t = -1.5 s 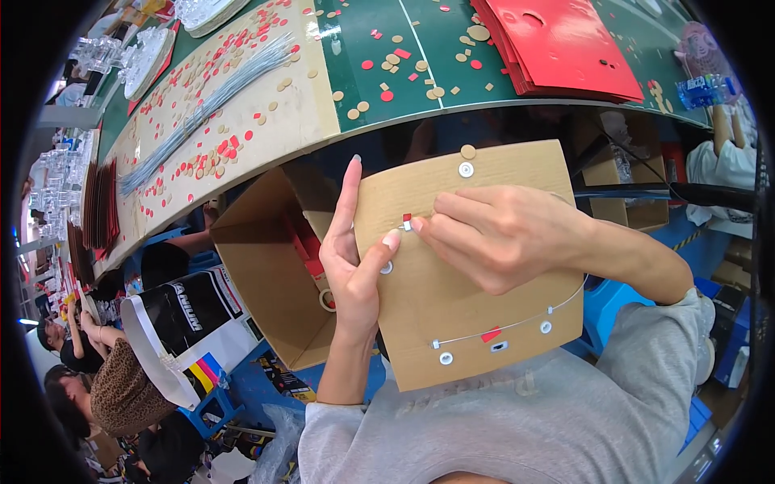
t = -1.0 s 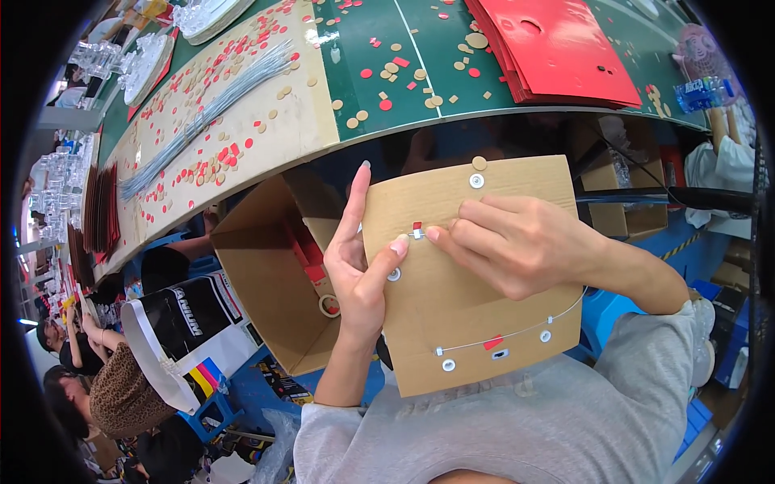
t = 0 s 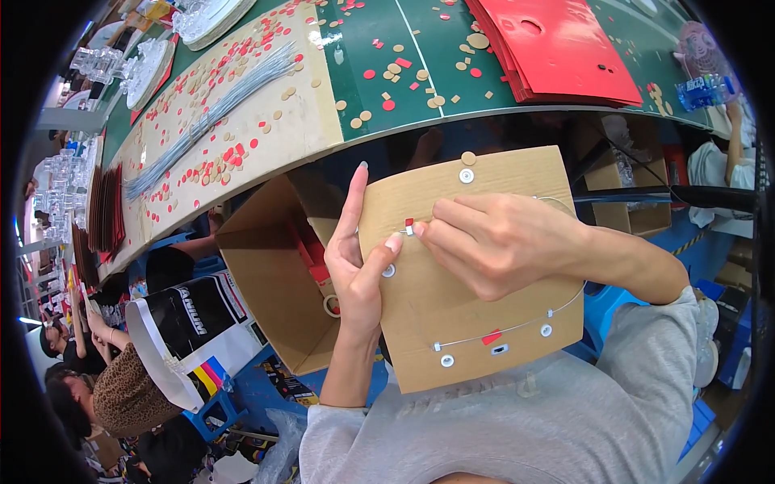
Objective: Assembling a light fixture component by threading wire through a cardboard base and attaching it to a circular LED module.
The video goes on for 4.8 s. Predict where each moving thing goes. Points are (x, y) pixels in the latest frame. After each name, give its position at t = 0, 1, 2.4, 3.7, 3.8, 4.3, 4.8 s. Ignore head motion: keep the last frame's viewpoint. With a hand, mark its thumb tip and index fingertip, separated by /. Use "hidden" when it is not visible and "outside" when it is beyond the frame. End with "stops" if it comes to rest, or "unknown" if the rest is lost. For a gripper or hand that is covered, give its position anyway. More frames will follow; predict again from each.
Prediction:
left hand: (399, 241)/(362, 168) (406, 234)/(392, 194) (416, 249)/(417, 230) (386, 254)/(356, 188) (394, 257)/(363, 186) (400, 251)/(364, 186) (396, 261)/(369, 187)
right hand: (466, 248)/(439, 222) (482, 256)/(432, 226) (479, 251)/(437, 228) (483, 267)/(424, 224) (483, 265)/(422, 223) (489, 264)/(434, 226) (494, 257)/(451, 224)

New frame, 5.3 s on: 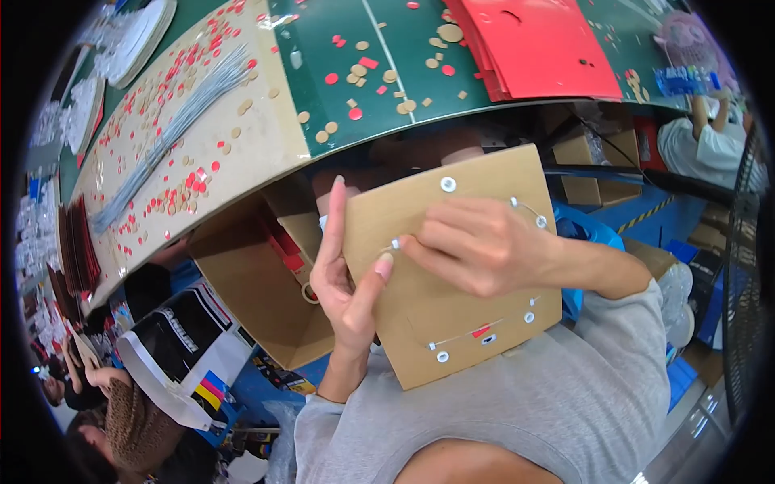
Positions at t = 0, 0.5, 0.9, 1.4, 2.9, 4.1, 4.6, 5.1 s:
cardboard base with clear light fixture: (453, 269) (456, 255) (455, 258) (446, 259) (435, 284) (465, 283) (448, 276) (453, 280)
left hand: (388, 263)/(353, 186) (357, 226)/(359, 226) (339, 246)/(336, 259) (334, 237)/(349, 232) (398, 222)/(399, 223) (420, 220)/(417, 218) (394, 218)/(414, 204) (407, 231)/(408, 226)
right hand: (448, 260)/(410, 238) (526, 277)/(542, 239) (513, 273)/(531, 244) (505, 269)/(516, 226) (466, 198)/(458, 187) (451, 218)/(450, 210) (435, 211)/(437, 202) (433, 224)/(434, 215)

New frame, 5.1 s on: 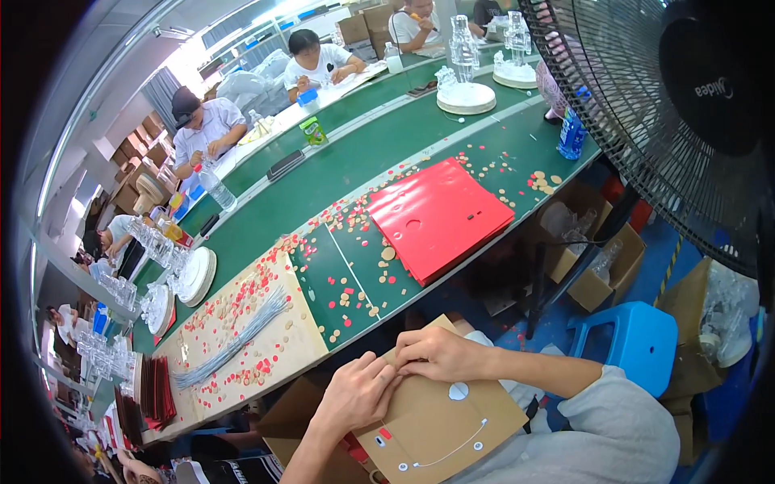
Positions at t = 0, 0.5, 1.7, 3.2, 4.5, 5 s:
left hand: (392, 382)/(389, 378) (400, 386)/(400, 373) (407, 385)/(408, 367) (399, 377)/(403, 356) (395, 395)/(412, 364) (395, 389)/(400, 354)
right hand: (403, 373)/(404, 367) (405, 362)/(407, 356) (426, 374)/(430, 361) (424, 366)/(418, 356) (422, 358)/(416, 348) (420, 343)/(427, 315)

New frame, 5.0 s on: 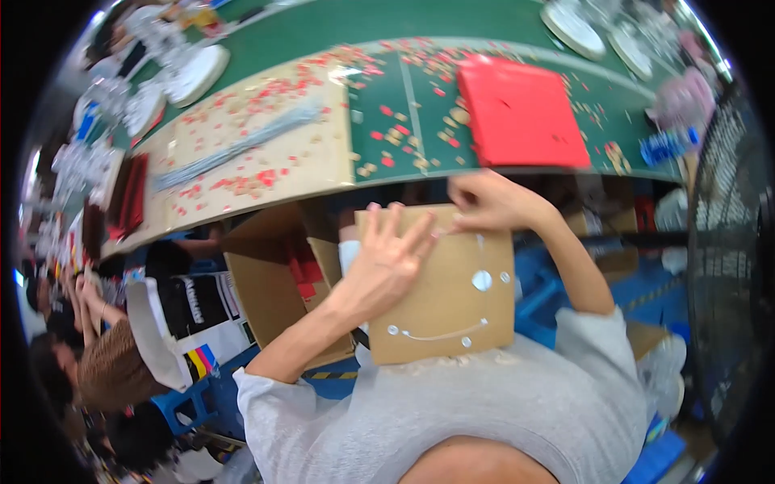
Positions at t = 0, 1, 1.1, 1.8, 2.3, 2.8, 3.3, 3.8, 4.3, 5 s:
cardboard base with clear light fixture: (438, 284) (531, 133) outside (444, 12) (405, 6) stops
glossy red cardboard sheet: (523, 114) (523, 114) (523, 114) (523, 114) (523, 114) (523, 123) (529, 120) (532, 130) (517, 150) (517, 150)
left hand: (409, 262)/(431, 230) (310, 155)/(317, 146) (336, 153)/(339, 148) (344, 169)/(346, 159) (334, 155)/(331, 147) (328, 154)/(325, 149) (326, 149)/(322, 144) (298, 148)/(307, 147) (350, 180)/(364, 169) (306, 117)/(320, 104)
right hand: (453, 228)/(473, 205) (552, 180)/(549, 159) (547, 52)/(544, 36) outside (438, 54)/(424, 37) (508, 182)/(512, 135) (524, 164)/(523, 131) (511, 169)/(514, 142) (427, 284)/(425, 274) (409, 275)/(408, 268)

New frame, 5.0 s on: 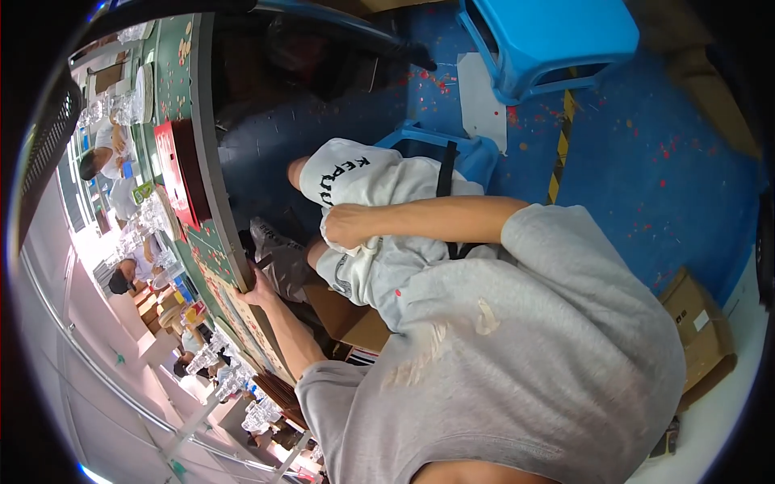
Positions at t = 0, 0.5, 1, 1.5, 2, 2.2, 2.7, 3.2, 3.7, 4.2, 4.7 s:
left hand: (230, 287)/(228, 271) (225, 287)/(221, 271) (226, 285)/(225, 268) (236, 275)/(236, 260) (234, 268)/(235, 254) (230, 262)/(230, 250) (233, 264)/(235, 247) (227, 265)/(229, 247) (232, 268)/(232, 254) stops
right hand: (345, 240)/(342, 236) (338, 242)/(336, 239) (338, 241)/(339, 242) (350, 233)/(351, 229) (232, 193)/(245, 181) (208, 157)/(217, 162) (228, 126)/(217, 148) (213, 122)/(209, 139) (215, 121)/(209, 141) (212, 130)/(206, 148) (214, 132)/(209, 150)

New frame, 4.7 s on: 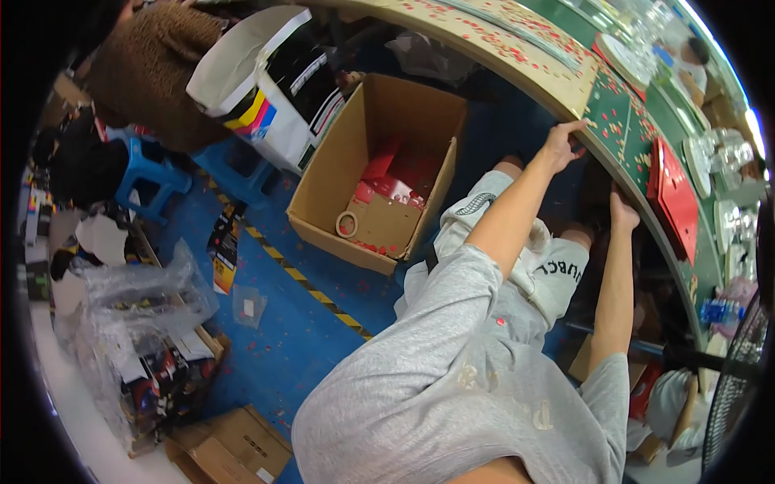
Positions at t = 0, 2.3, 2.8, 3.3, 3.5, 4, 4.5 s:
right hand: (641, 195)/(636, 174) (654, 193)/(652, 168) (649, 176)/(642, 159) (460, 293)/(440, 269) (213, 433)/(191, 423) (640, 203)/(633, 177) (634, 191)/(625, 173)

